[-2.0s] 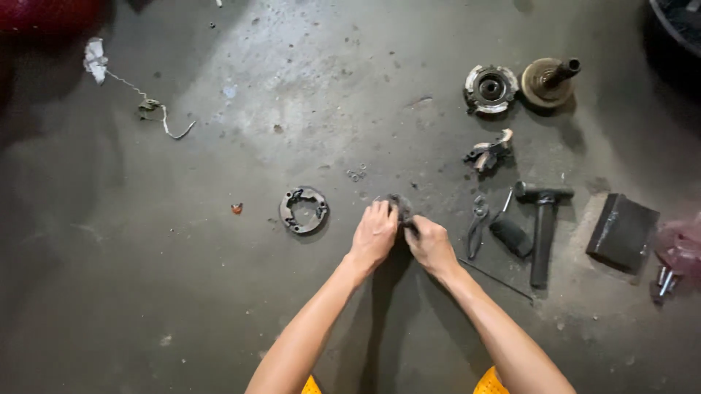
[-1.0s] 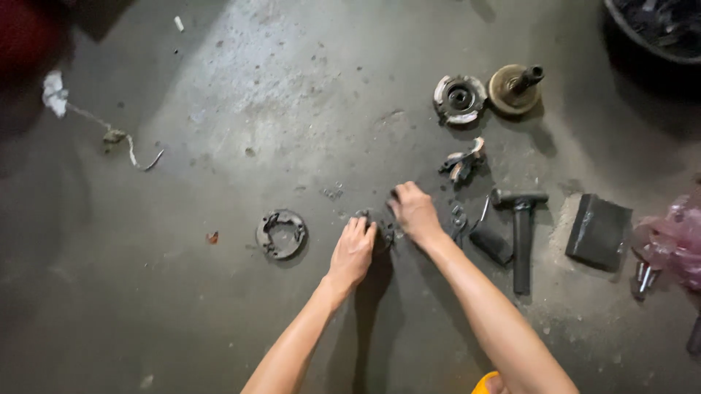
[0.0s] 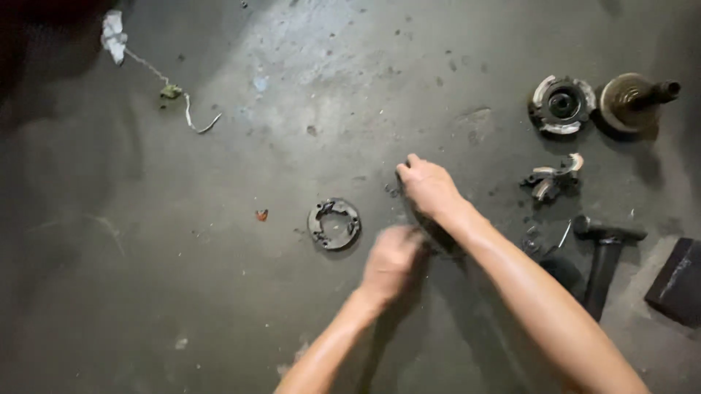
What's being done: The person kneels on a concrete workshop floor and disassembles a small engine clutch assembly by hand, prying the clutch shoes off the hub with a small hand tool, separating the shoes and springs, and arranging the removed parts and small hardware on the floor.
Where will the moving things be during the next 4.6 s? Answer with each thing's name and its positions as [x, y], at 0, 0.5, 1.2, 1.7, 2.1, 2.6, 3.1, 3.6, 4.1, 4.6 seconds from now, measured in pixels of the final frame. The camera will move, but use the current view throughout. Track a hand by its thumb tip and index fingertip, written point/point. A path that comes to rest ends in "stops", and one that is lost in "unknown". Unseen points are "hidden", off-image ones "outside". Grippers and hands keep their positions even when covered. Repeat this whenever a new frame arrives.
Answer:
curved clutch shoe: [315, 223] [304, 214] [366, 210] [367, 244] [391, 292] [380, 274] [361, 259] [344, 245] [371, 258] hidden
left hand: [419, 246]/[420, 234] [311, 220]/[288, 208] [359, 219]/[370, 205] [356, 232]/[372, 224] [386, 280]/[397, 277] [383, 279]/[375, 269] [359, 263]/[354, 263] [344, 243]/[347, 244] [374, 276]/[371, 240] [389, 293]/[389, 270]
right hand: [409, 179]/[409, 177] [415, 201]/[417, 190] [407, 212]/[407, 197] [395, 238]/[393, 223] [406, 281]/[400, 274] [394, 266]/[395, 249] [396, 273]/[390, 261] [396, 238]/[393, 246] [383, 260]/[378, 237] [425, 263]/[425, 253]

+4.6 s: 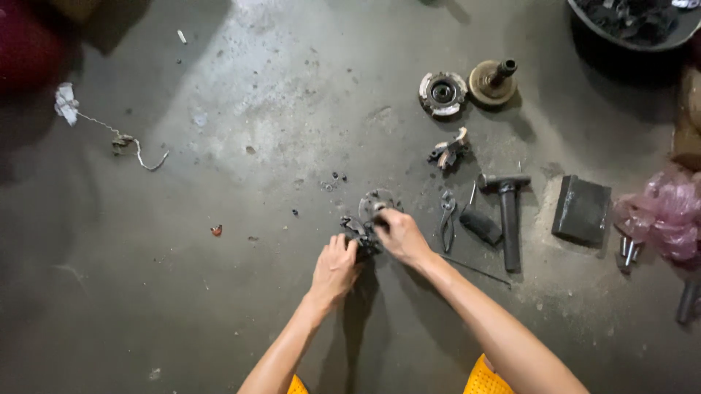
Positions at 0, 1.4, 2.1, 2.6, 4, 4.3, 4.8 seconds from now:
curved clutch shoe: hidden [339, 225] [354, 215] [342, 222] [272, 241] [291, 232] [330, 217]
thin metal rod tool: [476, 270] [476, 270] [476, 270] [476, 270] [476, 270] [429, 251] [355, 226]
left hand: [357, 268]/[352, 246] [336, 224]/[336, 214] [353, 221]/[352, 213] [344, 231]/[335, 219] [276, 236]/[268, 233] [297, 228]/[287, 225] [339, 220]/[326, 217]
right hand: [377, 230]/[376, 222] [356, 224]/[356, 210] [359, 207]/[367, 205] [357, 231]/[359, 229] [481, 225]/[486, 225] [451, 268]/[455, 259] [394, 223]/[393, 221]

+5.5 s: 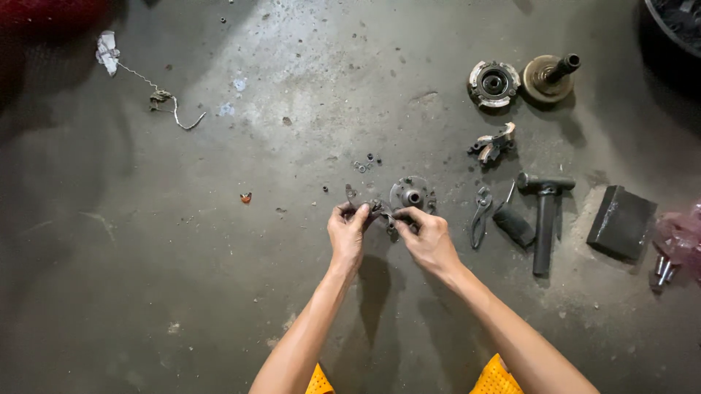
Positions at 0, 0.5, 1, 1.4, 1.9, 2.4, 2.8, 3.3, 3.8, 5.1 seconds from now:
curved clutch shoe: [360, 206] [367, 205] [374, 218] [373, 214] [373, 219] [375, 219] stops
left hand: [364, 207]/[353, 207] [375, 210]/[361, 207] [377, 220]/[363, 217] [381, 221]/[367, 215] [370, 213]/[369, 214] [372, 212]/[375, 214] [369, 209]/[370, 212] [358, 210]/[372, 214] [355, 208]/[371, 215] [362, 210]/[378, 212]
right hand: [400, 227]/[396, 219] [399, 226]/[393, 219] [395, 231]/[389, 206] [399, 235]/[392, 211] [395, 232]/[387, 212] [393, 232]/[387, 212] [391, 236]/[388, 228] [392, 230]/[389, 207] [385, 234]/[382, 212] [391, 225]/[389, 201]

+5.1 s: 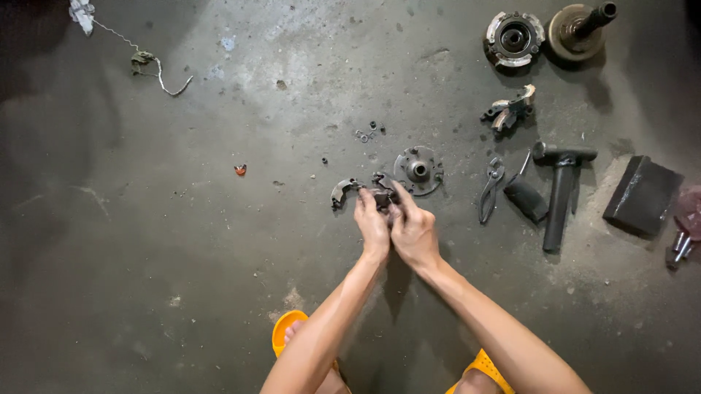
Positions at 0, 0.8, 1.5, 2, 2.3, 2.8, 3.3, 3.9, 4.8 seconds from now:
curved clutch shoe: [380, 198] [377, 199] [383, 199] [377, 206] [390, 218] [384, 228] stops
curved clutch shoe: [341, 192] [341, 192] [341, 192] [341, 192] [341, 192] [345, 190] [357, 192] [375, 189] [352, 187]
thin metal rod tool: [394, 208] [389, 208] [396, 209] [387, 211] [402, 222] [409, 207] [393, 206] [417, 238] hidden
left hand: [363, 190]/[380, 192] [362, 184]/[380, 195] [367, 190]/[377, 195] [361, 189]/[376, 200] [390, 194]/[388, 206] [353, 191]/[347, 186] [364, 192]/[352, 188] [372, 196]/[369, 186] [373, 211]/[363, 199]
right hand: [395, 208]/[392, 182] [390, 212]/[382, 194] [396, 210]/[394, 194] [388, 216]/[385, 199] [405, 229]/[407, 219] [412, 215]/[409, 207] [402, 209]/[396, 204] [393, 204]/[393, 201] [446, 161]/[455, 168]

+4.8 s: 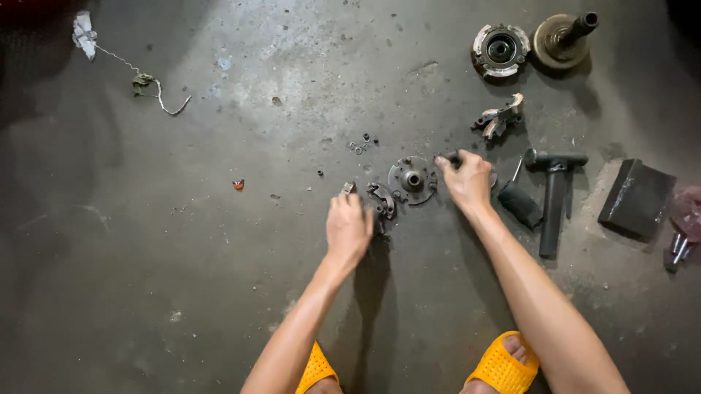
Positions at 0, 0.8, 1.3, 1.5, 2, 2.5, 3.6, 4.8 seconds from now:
curved clutch shoe: [379, 225] [378, 204] [380, 200] [381, 200] [375, 201] [368, 202] [319, 184] [319, 184]
thin metal rod tool: hidden [424, 226] [430, 232] [426, 236] [423, 200] [393, 218] [409, 216] [428, 243]
small dark clutch spring: [440, 160] [427, 149] stops
left hand: [370, 214]/[359, 203] [389, 217]/[382, 204] [390, 212]/[383, 202] [385, 209]/[377, 202] [372, 202]/[365, 203] [374, 200]/[362, 199] [382, 207]/[381, 207] [376, 201]/[372, 193]
right hand: [439, 163]/[448, 169] [398, 225]/[402, 216] [404, 220]/[406, 215] [408, 219]/[407, 214] [412, 215]/[406, 208] [401, 224]/[392, 218] [414, 225]/[409, 217] [392, 209]/[393, 205]

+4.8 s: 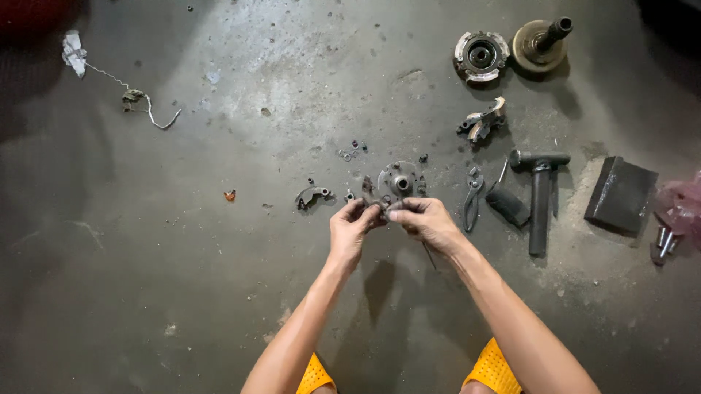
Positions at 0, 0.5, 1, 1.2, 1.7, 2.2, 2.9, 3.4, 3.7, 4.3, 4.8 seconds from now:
curved clutch shoe: [312, 195] [308, 195] [319, 200] [315, 198] [346, 203] [358, 206] [343, 200] [349, 203] [352, 204] [362, 208] [357, 210]
curved clutch shoe: [373, 197] [366, 229] stops
thin metal rod tool: [426, 250] [408, 230] [392, 214] [387, 215] [416, 255] [417, 254] [371, 221] [373, 219] [375, 217] [374, 213] [369, 215]
left hand: [374, 209]/[370, 201] [333, 207]/[333, 200] [318, 209]/[310, 199] [323, 205]/[313, 196] [350, 206]/[344, 202] [370, 213]/[360, 209] [358, 207]/[342, 205] [366, 207]/[352, 205] [367, 208]/[354, 206] [341, 200]/[352, 202] [335, 196]/[352, 201]
right hand: [390, 216]/[390, 213] [436, 171]/[442, 162] [400, 222]/[395, 219] [396, 224]/[390, 217] [370, 213]/[369, 209] [378, 216]/[379, 215] [380, 231]/[370, 226] [380, 227]/[373, 224] [383, 223]/[375, 221] [380, 220]/[376, 209] [376, 221]/[368, 199]

